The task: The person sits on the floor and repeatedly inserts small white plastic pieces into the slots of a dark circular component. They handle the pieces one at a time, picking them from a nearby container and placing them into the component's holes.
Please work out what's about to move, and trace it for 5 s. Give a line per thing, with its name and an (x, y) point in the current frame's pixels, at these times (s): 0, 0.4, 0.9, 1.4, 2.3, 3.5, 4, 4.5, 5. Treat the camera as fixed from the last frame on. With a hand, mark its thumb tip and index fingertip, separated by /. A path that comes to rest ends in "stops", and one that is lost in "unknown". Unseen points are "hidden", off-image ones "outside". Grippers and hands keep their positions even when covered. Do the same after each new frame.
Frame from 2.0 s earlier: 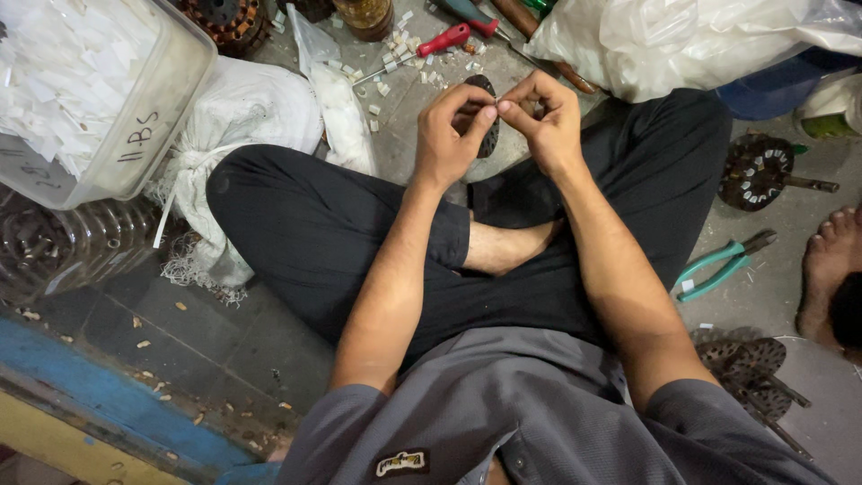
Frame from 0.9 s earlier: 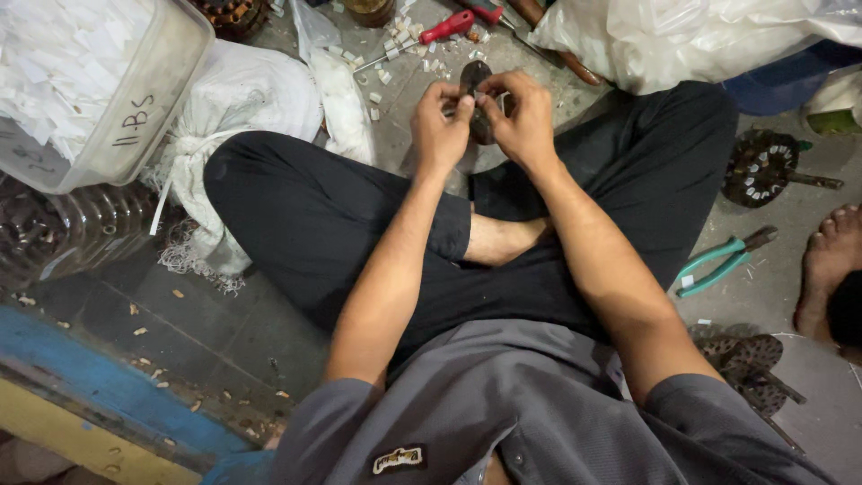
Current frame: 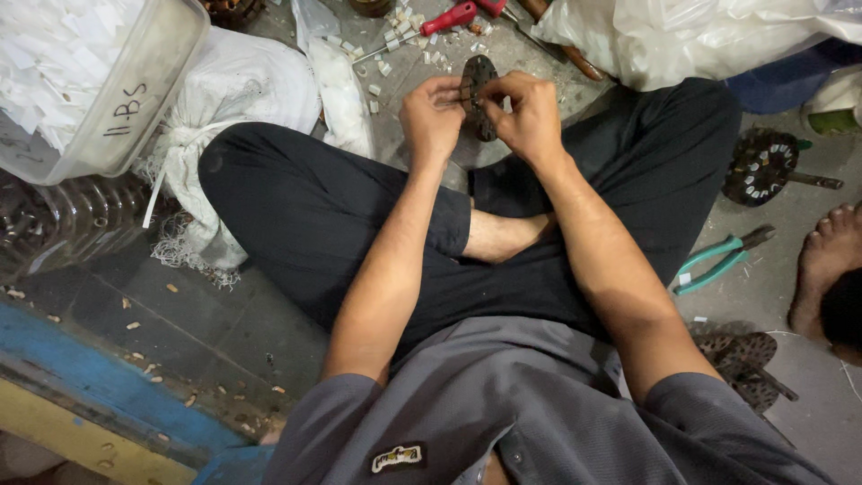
small white plastic piece: hidden hidden hidden (491, 83) (431, 82) (498, 76) (499, 80) (497, 67) (487, 77)
left hand: (461, 106)/(462, 84) (456, 96)/(454, 78) (521, 113)/(524, 90) (482, 95)/(477, 78) (452, 78)/(445, 71) (492, 82)/(489, 71) (493, 80)/(488, 78) (470, 70)/(460, 60) (468, 83)/(470, 87)
right hand: (485, 103)/(483, 95) (488, 105)/(484, 95) (580, 48)/(523, 39) (510, 107)/(518, 73) (498, 41)/(506, 29) (508, 73)/(506, 70) (503, 75)/(510, 72) (503, 77)/(505, 59) (489, 102)/(485, 84)

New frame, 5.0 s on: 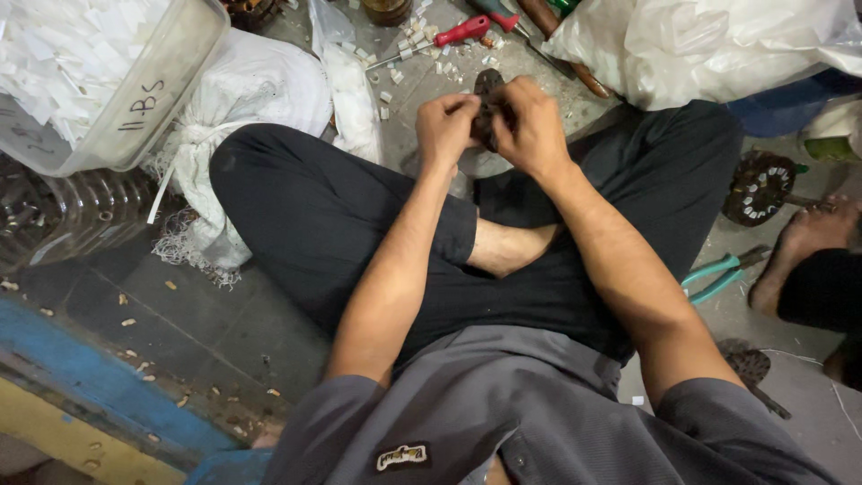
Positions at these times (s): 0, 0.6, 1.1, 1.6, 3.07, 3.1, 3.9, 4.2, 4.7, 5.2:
dark slotted circular stator with shaft: (489, 109) (489, 110) (485, 111) (483, 105) hidden hidden hidden (516, 150) stops
handful of white plastic pieces: hidden hidden hidden hidden (35, 28) (34, 29) (185, 32) (314, 73) (476, 125) (594, 163)
left hand: (478, 98)/(478, 103) (471, 93)/(471, 93) (465, 110)/(465, 98) (456, 101)/(460, 91) (502, 98)/(487, 90) (502, 98)/(487, 91) (495, 104)/(480, 93) (500, 136)/(477, 112) (550, 152)/(550, 142) (542, 153)/(548, 118)
right hand: (498, 117)/(497, 100) (497, 113)/(499, 99) (489, 120)/(485, 106) (489, 117)/(488, 107) (33, 9)/(15, 7) outside/(12, 7) outside/(170, 13) (554, 62)/(554, 130) (562, 118)/(558, 157) (553, 157)/(554, 150)

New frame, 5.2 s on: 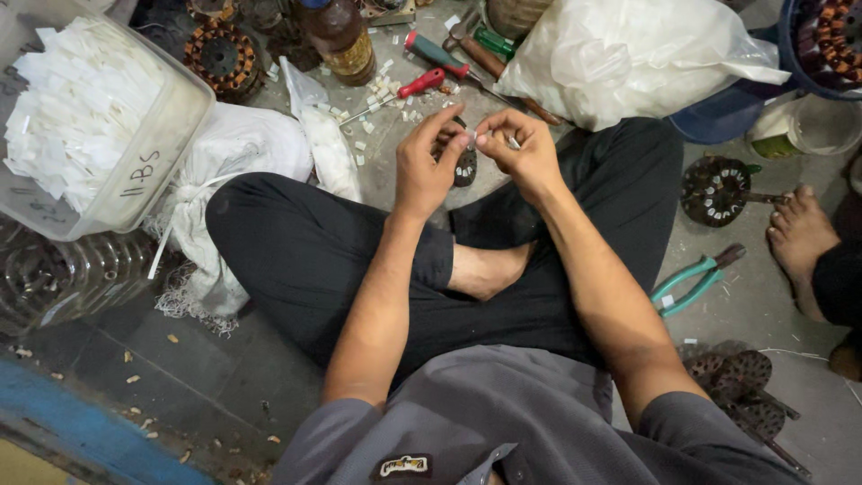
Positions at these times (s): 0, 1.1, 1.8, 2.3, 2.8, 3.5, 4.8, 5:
handful of white plastic pieces: (513, 141) (506, 136) hidden hidden hidden hidden hidden (486, 137)
small white plastic piece: (471, 137) (470, 136) (453, 123) hidden hidden hidden hidden hidden
left hand: (463, 137)/(461, 106) (464, 136)/(460, 134) (444, 114)/(435, 122) (438, 130)/(435, 132) (437, 146)/(435, 129) (436, 145)/(436, 126) (473, 138)/(468, 129) (470, 135)/(467, 131)
right hand: (477, 141)/(478, 135) (471, 135)/(477, 132) (460, 126)/(461, 117) (452, 145)/(456, 122) (457, 142)/(454, 135) (455, 142)/(450, 132) (495, 92)/(457, 110) (499, 92)/(463, 120)

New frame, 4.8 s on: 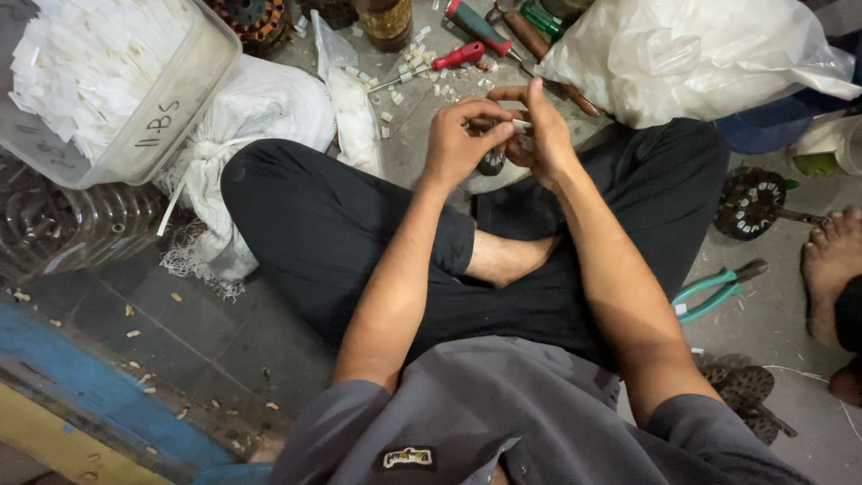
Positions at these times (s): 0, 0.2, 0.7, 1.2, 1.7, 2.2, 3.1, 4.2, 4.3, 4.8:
handful of white plastic pieces: hidden (522, 128) (521, 147) hidden hidden hidden hidden hidden hidden hidden
small white plastic piece: (519, 124) (513, 120) (508, 129) (489, 110) (508, 110) (509, 114) hidden (485, 135) hidden hidden
left hand: (509, 128)/(505, 118) (507, 124)/(504, 120) (503, 134)/(500, 128) (487, 116)/(472, 101) (501, 114)/(498, 106) (503, 115)/(498, 112) (477, 113)/(466, 117) (464, 124)/(468, 118) (466, 131)/(470, 120) (501, 133)/(504, 117)
right hand: (539, 81)/(495, 96) (542, 82)/(500, 108) (522, 96)/(503, 125) (507, 128)/(508, 110) (517, 115)/(521, 111) (513, 116)/(521, 113) (494, 140)/(492, 126) (492, 138)/(493, 123) (492, 137)/(492, 124) (541, 80)/(493, 90)

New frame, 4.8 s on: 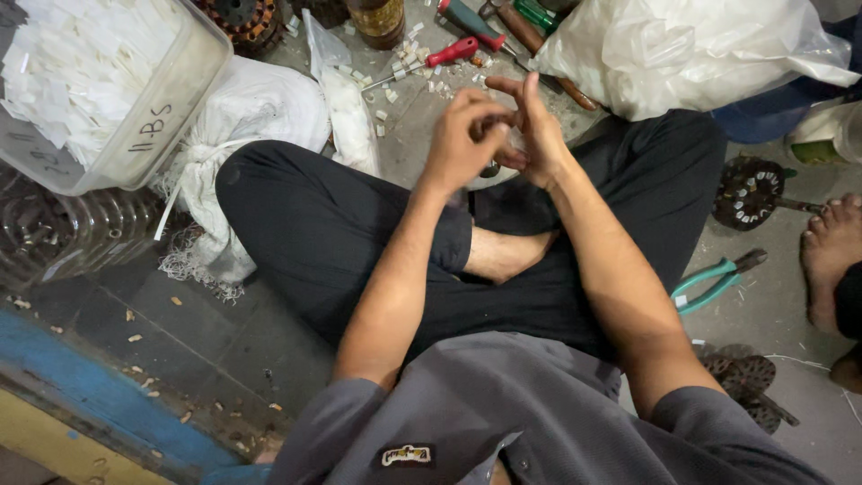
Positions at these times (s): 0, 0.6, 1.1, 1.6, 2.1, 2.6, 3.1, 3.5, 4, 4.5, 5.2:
small white plastic piece: hidden (506, 107) (500, 121) (489, 120) hidden hidden hidden hidden hidden hidden hidden
left hand: (498, 130)/(502, 114) (500, 111)/(501, 104) (496, 122)/(491, 120) (476, 105)/(464, 109) (478, 120)/(476, 122) (466, 133)/(470, 116) (468, 131)/(468, 117) (461, 132)/(465, 116) (512, 128)/(509, 110) (518, 146)/(527, 108) (503, 118)/(505, 108)
right hand: (539, 77)/(490, 87) (513, 109)/(516, 105) (504, 120)/(510, 118) (499, 125)/(497, 112) (491, 136)/(494, 117) (493, 137)/(491, 127) (491, 139)/(485, 128) (489, 140)/(485, 128) (540, 71)/(501, 102) (549, 81)/(506, 106) (515, 116)/(519, 111)

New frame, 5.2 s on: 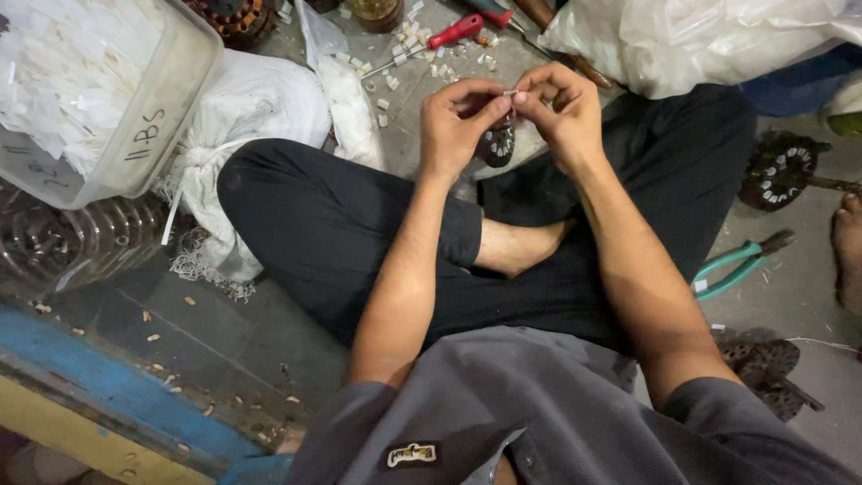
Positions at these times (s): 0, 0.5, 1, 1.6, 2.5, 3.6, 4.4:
left hand: (505, 101)/(506, 90) (509, 112)/(506, 106) (493, 82)/(478, 80) (475, 106)/(475, 102) (469, 114)/(471, 86) (512, 106)/(503, 71) (505, 102)/(504, 95)
right hand: (517, 98)/(521, 92) (519, 107)/(527, 106) (516, 101)/(520, 84) (496, 118)/(495, 109) (494, 108)/(494, 97) (527, 86)/(514, 101) (522, 104)/(525, 97)

